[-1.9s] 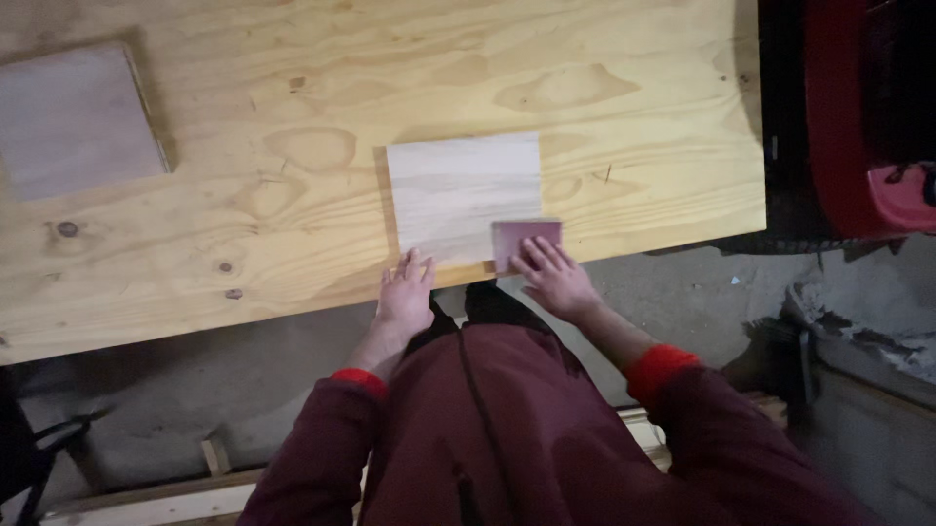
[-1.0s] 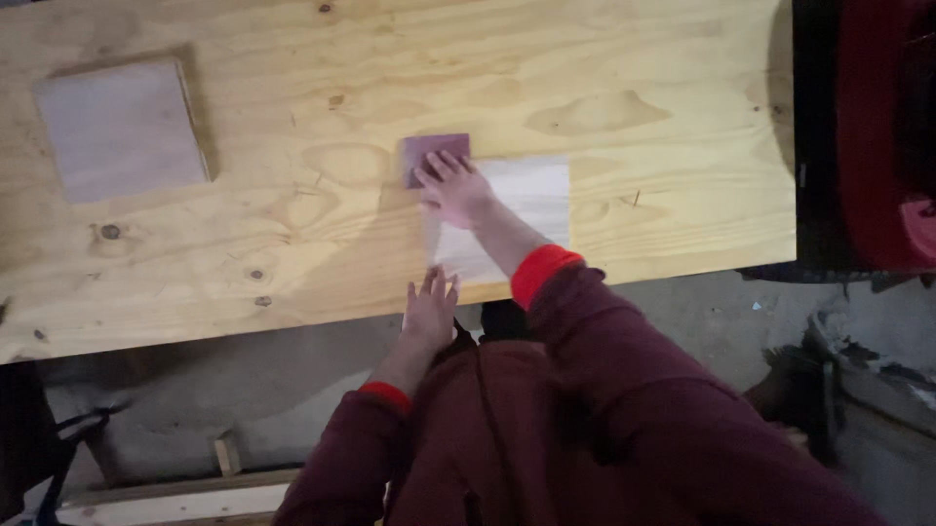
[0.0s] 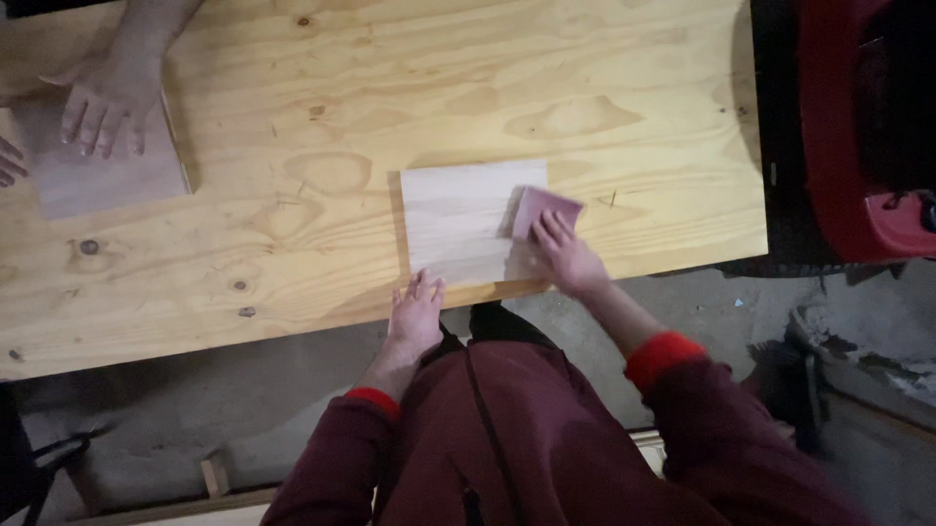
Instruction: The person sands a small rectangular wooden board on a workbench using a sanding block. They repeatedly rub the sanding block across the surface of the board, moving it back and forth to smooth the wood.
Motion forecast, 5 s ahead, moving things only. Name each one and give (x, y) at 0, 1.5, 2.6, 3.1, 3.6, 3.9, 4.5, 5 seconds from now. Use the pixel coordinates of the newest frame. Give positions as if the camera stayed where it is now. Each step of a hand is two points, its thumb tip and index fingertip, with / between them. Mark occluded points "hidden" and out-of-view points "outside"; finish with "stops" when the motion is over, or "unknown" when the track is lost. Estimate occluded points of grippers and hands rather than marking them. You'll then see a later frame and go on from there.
maroon sanding block: (547, 216) (554, 262) (478, 174) (534, 188) (522, 174) (519, 224) (537, 191) (537, 217)
left hand: (430, 320)/(442, 283) (440, 323)/(455, 287) (440, 317)/(458, 281) (433, 312)/(459, 283) (437, 318)/(459, 284) (438, 324)/(458, 286) (437, 294)/(431, 269) (400, 283)/(391, 287)
right hand: (533, 266)/(531, 227) (531, 304)/(534, 261) (461, 213)/(456, 180) (516, 218)/(511, 193) (509, 198)/(500, 175) (509, 256)/(495, 236) (525, 218)/(523, 189) (527, 244)/(521, 217)

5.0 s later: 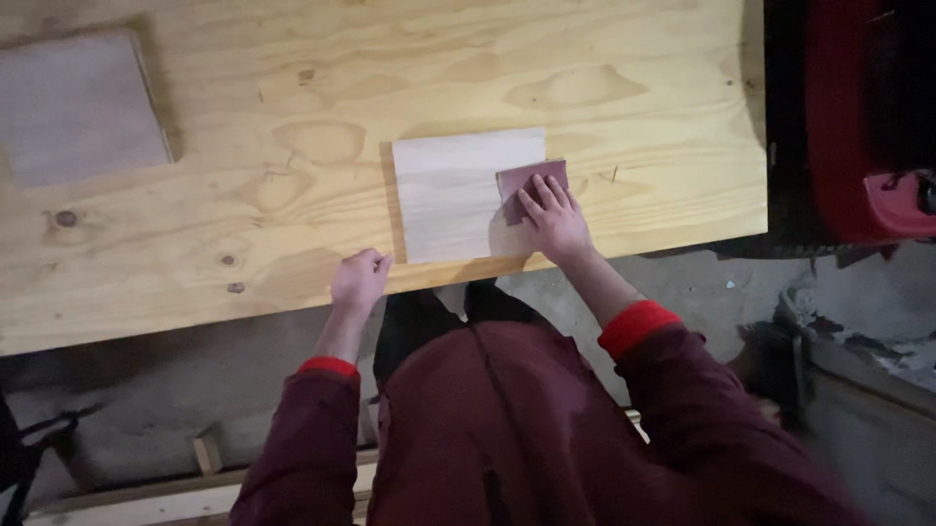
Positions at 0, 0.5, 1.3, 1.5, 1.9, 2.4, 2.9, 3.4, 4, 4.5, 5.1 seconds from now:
maroon sanding block: (534, 191) (519, 227) (512, 205) (537, 217) (502, 211) (505, 237) (532, 147) (501, 143) (543, 164) (499, 160) (408, 160)
left hand: (392, 260)/(383, 263) (421, 264)/(407, 201) (429, 259)/(401, 214) (432, 262)/(401, 212) (431, 261)/(400, 212) (432, 260)/(401, 213) (433, 259)/(400, 213) (435, 259)/(400, 214) (431, 260)/(402, 214) (430, 262)/(399, 215) (431, 263)/(408, 228)
right hand: (523, 219)/(518, 191) (517, 255)/(504, 233) (506, 236)/(496, 208) (526, 245)/(518, 218) (494, 242)/(484, 215) (499, 263)/(486, 242) (521, 171)/(519, 144) (492, 170)/(485, 144) (529, 190)/(526, 162) (489, 186)/(481, 164) (413, 192)/(394, 175)

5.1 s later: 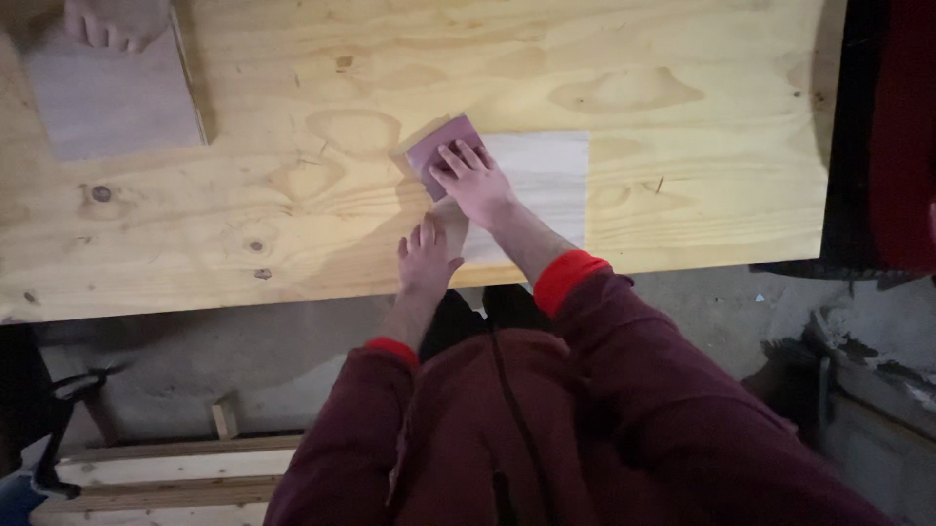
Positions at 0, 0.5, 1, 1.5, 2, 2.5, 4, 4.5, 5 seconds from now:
maroon sanding block: (446, 155) (549, 134) (566, 227) (575, 243) (627, 228) (677, 220) (675, 180) (560, 141) (700, 180)
small pale wooden board: (512, 197) (506, 200) (508, 197) (510, 199) (561, 193) (613, 190) (625, 183) stops
left hand: (461, 262)/(440, 224) (463, 263)/(444, 224) (463, 262)/(444, 225) (467, 264)/(451, 224) (516, 259)/(507, 209) (562, 256)/(553, 207) (565, 251)/(567, 211) (566, 240)/(565, 223) (566, 248)/(567, 213)
right hand: (448, 188)/(431, 170) (533, 164)/(529, 134) (557, 258)/(548, 231) (566, 275)/(556, 249) (620, 262)/(612, 234) (673, 254)/(679, 224) (665, 204)/(663, 173) (556, 172)/(545, 147) (683, 206)/(681, 181)

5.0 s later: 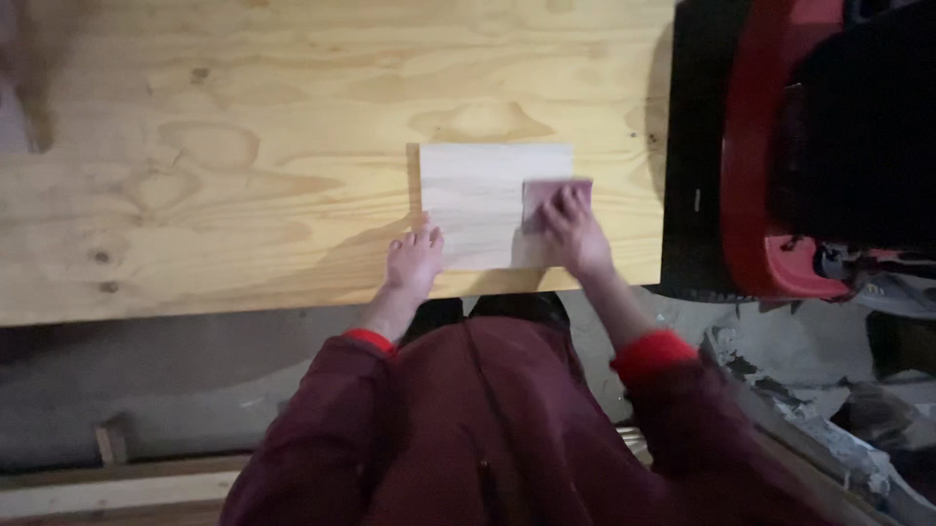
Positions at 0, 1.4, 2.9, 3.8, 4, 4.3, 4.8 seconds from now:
maroon sanding block: (557, 206) (522, 248) (518, 154) (549, 197) (542, 158) (547, 230) (508, 251)
left hand: (440, 265)/(440, 232) (442, 268)/(440, 227) (475, 313)/(476, 271) (472, 296)/(474, 265) (471, 294)/(470, 274) (468, 292)/(474, 271) (465, 293)/(473, 266)
right hand: (544, 229)/(540, 205) (510, 274)/(507, 251) (506, 179)/(501, 149) (530, 219)/(534, 191) (522, 183)/(527, 153) (532, 255)/(532, 225) (489, 277)/(485, 256)

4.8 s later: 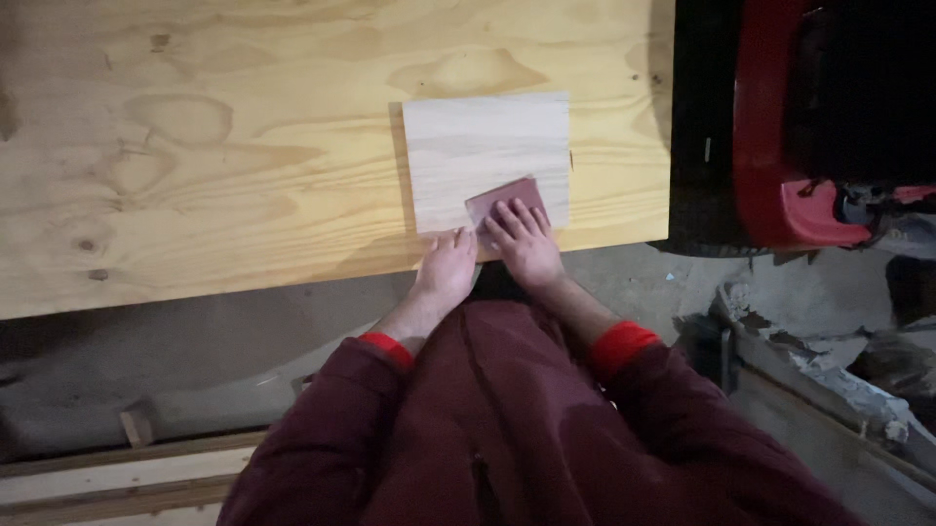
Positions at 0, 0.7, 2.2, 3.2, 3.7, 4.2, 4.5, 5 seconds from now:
maroon sanding block: (507, 213) (556, 131) (525, 93) (545, 108) (544, 209) (532, 115) (546, 191) (503, 133)
right hand: (488, 242)/(482, 219) (534, 159)/(532, 130) (508, 125)/(503, 94) (523, 141)/(521, 111) (529, 240)/(523, 217) (511, 145)/(507, 116) (531, 220)/(522, 195) (488, 166)/(477, 141)

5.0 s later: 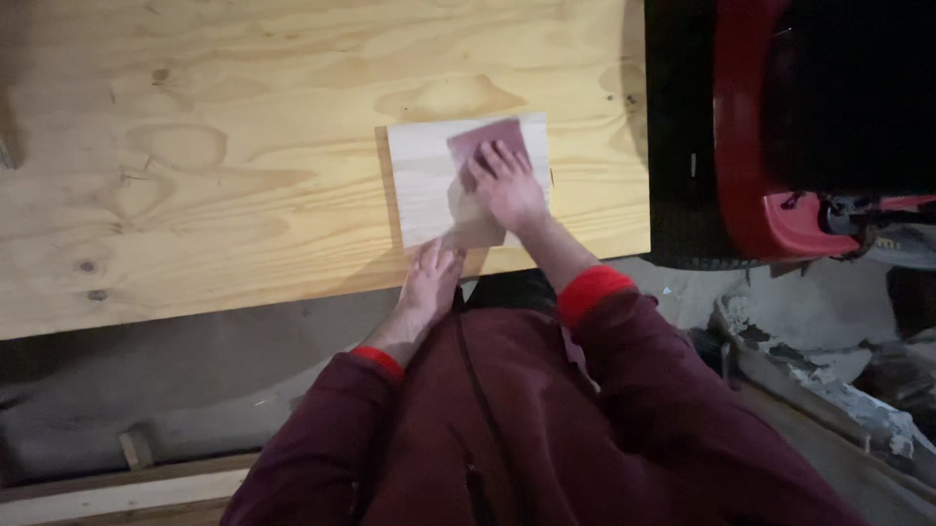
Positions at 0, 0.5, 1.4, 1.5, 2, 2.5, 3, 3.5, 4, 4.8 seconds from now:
maroon sanding block: (490, 153) (536, 199) (536, 157) (539, 187) (456, 174) (402, 150) (413, 222) (428, 194) (460, 135) (461, 197)
left hand: (441, 278)/(461, 256) (452, 277)/(464, 249) (450, 278)/(462, 249) (452, 279)/(464, 248) (455, 275)/(458, 244) (469, 273)/(468, 244) (469, 264)/(458, 237) (470, 272)/(463, 242) (477, 276)/(465, 244) (450, 258)/(456, 240)
right hand: (476, 185)/(466, 162) (527, 220)/(514, 197) (520, 185)/(515, 156) (526, 211)/(519, 186) (449, 209)/(437, 189) (414, 160)/(392, 150) (420, 243)/(412, 252) (450, 241)/(424, 230) (456, 181)/(437, 164) (461, 232)/(444, 212)

